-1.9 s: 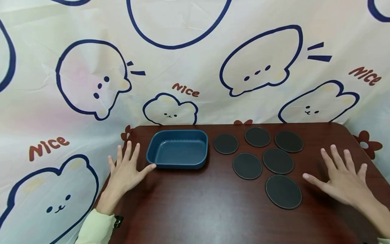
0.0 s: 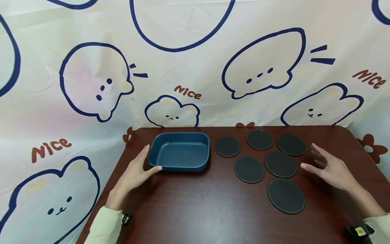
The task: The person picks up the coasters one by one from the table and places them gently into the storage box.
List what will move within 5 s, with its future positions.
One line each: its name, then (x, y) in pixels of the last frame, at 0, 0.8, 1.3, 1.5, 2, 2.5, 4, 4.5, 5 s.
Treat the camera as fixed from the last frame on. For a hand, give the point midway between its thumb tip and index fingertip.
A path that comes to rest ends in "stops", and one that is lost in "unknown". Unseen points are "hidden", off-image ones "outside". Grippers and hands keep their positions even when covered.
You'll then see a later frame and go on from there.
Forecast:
right hand: (303, 153) (303, 143) (299, 137) (297, 137) (293, 139) (291, 141) (299, 138) unknown

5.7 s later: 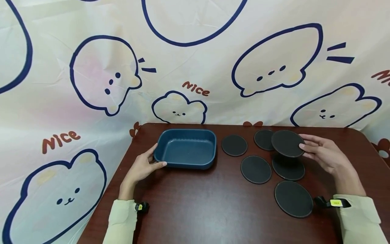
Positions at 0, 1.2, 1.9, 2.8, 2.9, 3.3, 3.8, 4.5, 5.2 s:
round black coaster: (288, 144) (266, 144) (252, 144) (231, 145) (230, 144) (224, 144) (216, 143) (206, 144) (201, 145)
right hand: (295, 140) (271, 139) (258, 139) (238, 139) (236, 139) (231, 138) (222, 138) (213, 139) (207, 138)

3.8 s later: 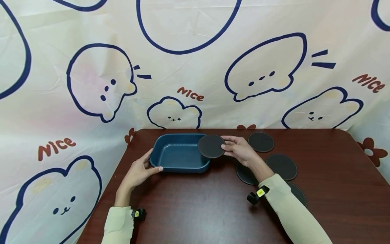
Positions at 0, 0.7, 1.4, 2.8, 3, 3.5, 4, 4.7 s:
round black coaster: (211, 146) (202, 147) (196, 148) (194, 153) (195, 153) (195, 157) stops
right hand: (218, 141) (208, 142) (202, 142) (195, 145) (197, 144) (209, 141) (230, 142) (256, 146)

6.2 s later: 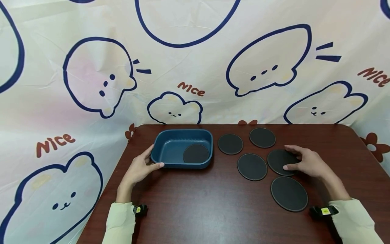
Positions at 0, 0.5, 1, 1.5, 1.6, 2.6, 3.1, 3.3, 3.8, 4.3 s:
round black coaster: (283, 163) (282, 163) (283, 158) (284, 156) (284, 155) (283, 153) (283, 151) (284, 150) (284, 148) (282, 147)
right hand: (279, 156) (281, 154) (284, 152) (287, 151) (288, 150) (288, 148) (287, 146) (287, 145) stops

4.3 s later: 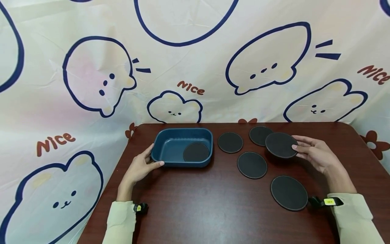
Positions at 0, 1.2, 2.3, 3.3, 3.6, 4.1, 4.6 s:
round black coaster: (282, 145) (270, 142) (254, 144) (242, 145) (241, 144) (233, 144) (227, 144)
right hand: (287, 141) (276, 138) (260, 140) (249, 139) (247, 138) (240, 138) (232, 138)

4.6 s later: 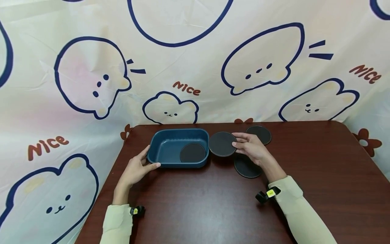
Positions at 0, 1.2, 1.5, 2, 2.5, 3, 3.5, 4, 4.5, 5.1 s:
round black coaster: (223, 144) (205, 144) (202, 144) (197, 144) (192, 146) (190, 148) (194, 149) (193, 153) stops
right hand: (228, 138) (210, 137) (207, 137) (202, 137) (197, 137) (194, 139) (194, 139) (205, 136) (227, 138) (242, 144)

